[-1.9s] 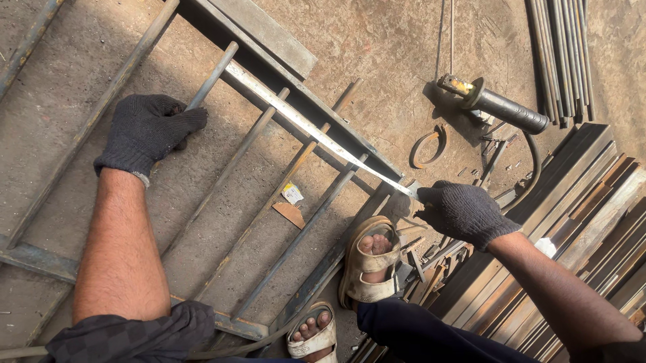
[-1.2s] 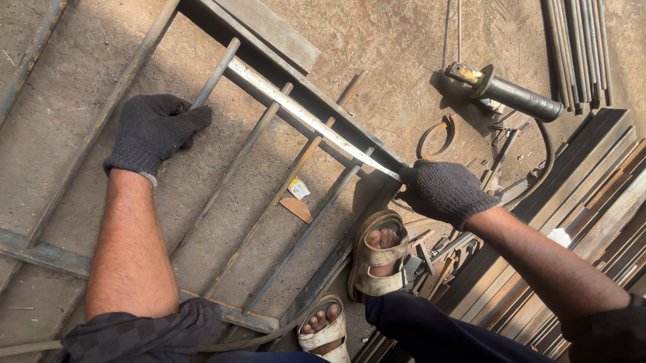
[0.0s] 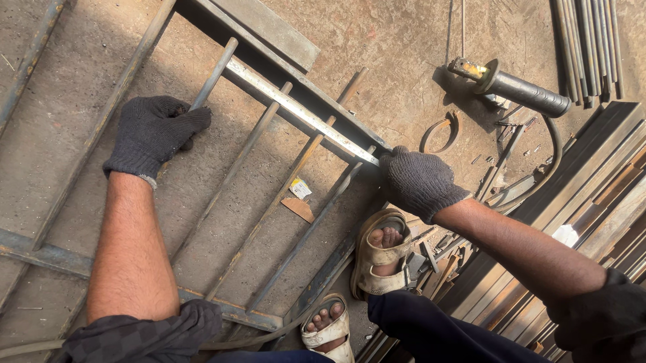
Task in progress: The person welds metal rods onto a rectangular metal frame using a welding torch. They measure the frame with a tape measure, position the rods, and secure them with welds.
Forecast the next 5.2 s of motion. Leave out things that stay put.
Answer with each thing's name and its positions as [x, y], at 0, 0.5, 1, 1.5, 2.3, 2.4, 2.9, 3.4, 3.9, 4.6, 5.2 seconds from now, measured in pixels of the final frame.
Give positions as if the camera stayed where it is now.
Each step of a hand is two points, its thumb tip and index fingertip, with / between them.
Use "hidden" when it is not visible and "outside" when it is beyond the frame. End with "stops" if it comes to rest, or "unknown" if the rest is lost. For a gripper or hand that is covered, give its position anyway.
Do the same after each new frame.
tape measure: [382, 164] [382, 164] [377, 163] [354, 149] [347, 147] [346, 147] [348, 148] [348, 147] [348, 147] [282, 106] [258, 92]
left hand: [213, 112]/[199, 120] [213, 115]/[199, 122] [213, 115]/[199, 124] [214, 115]/[200, 125] [216, 114]/[202, 124] [216, 114]/[202, 124] [218, 115]/[203, 125] [216, 115]/[202, 125] [217, 115]/[203, 124] [224, 106]/[207, 117] [227, 109]/[207, 115]
right hand: [384, 186]/[391, 172] [384, 186]/[391, 170] [382, 185]/[389, 173] [366, 173]/[369, 155] [358, 167]/[359, 153] [359, 168]/[361, 153] [356, 164]/[349, 147] [359, 165]/[362, 153] [359, 165]/[356, 151] [285, 127]/[298, 122] [261, 111]/[262, 107]

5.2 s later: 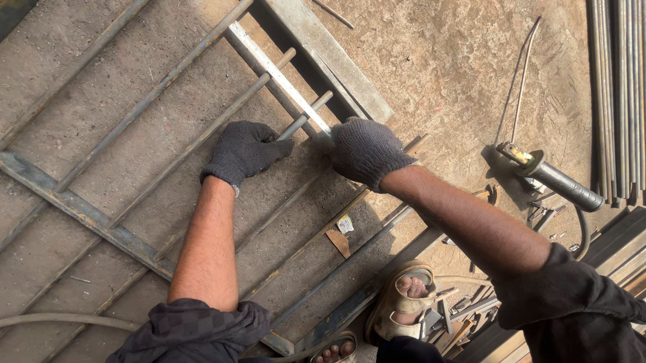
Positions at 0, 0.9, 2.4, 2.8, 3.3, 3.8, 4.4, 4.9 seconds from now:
tape measure: [329, 135] [329, 134] [339, 126] stops
right hand: [328, 152]/[328, 147] [329, 155]/[328, 145] [334, 146]/[342, 138] stops

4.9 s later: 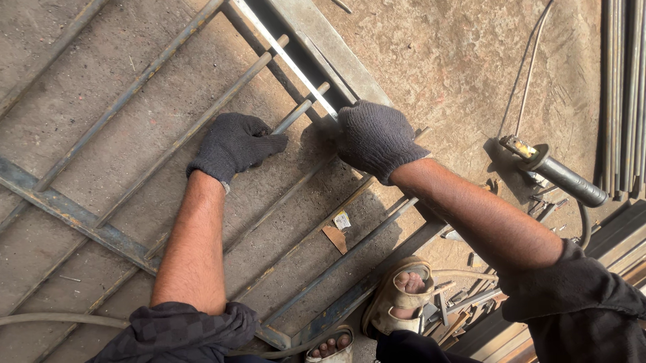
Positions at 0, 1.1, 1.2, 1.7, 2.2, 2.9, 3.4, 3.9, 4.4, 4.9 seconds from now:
tape measure: [336, 118] [388, 193] [387, 194] [383, 194] [384, 195] [507, 242] stops
welding electrode holder: [554, 171] [554, 171] [554, 171] [554, 171] [554, 171] [550, 166] [531, 174] [486, 239] [558, 177] [579, 200]
round metal rod: [284, 125] [278, 127] [277, 125] [275, 126] [273, 126] [286, 115] [295, 105] [301, 103] stops
left hand: [294, 141]/[272, 148] [289, 141]/[273, 144] [287, 142]/[270, 146] [284, 145]/[267, 147] [283, 145]/[266, 147] [295, 133]/[273, 141] [298, 126]/[280, 134] [303, 122]/[285, 130] stops
right hand: [334, 141]/[344, 132] [393, 209]/[396, 198] [390, 210]/[392, 193] [389, 213]/[391, 194] [386, 215]/[391, 199] [520, 170]/[570, 141] [501, 196]/[506, 181] [465, 268]/[477, 220] [520, 204]/[548, 176] [537, 217]/[550, 188]

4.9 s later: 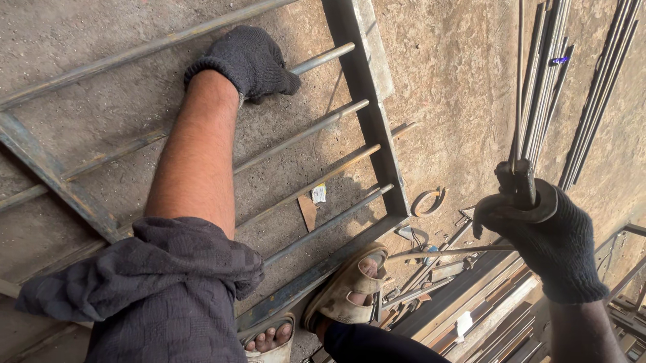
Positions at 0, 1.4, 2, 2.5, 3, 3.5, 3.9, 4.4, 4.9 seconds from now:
welding electrode holder: [525, 200] [432, 212] [424, 204] [424, 202] [426, 199] [425, 198] [434, 205] [426, 202] [425, 197]
left hand: [303, 86]/[272, 86] [303, 84]/[272, 83] [304, 88]/[279, 73] [301, 89]/[278, 78] [305, 88]/[280, 74] [303, 89]/[276, 79] [300, 88]/[274, 82] [299, 88]/[274, 78] [302, 91]/[274, 77]
right hand: [491, 213]/[499, 193] [416, 244]/[423, 212] [410, 237]/[417, 212] [414, 233]/[415, 212] [415, 230]/[417, 211] [410, 231]/[416, 208] [423, 235]/[423, 211] [418, 233]/[417, 213] [415, 227]/[416, 209]

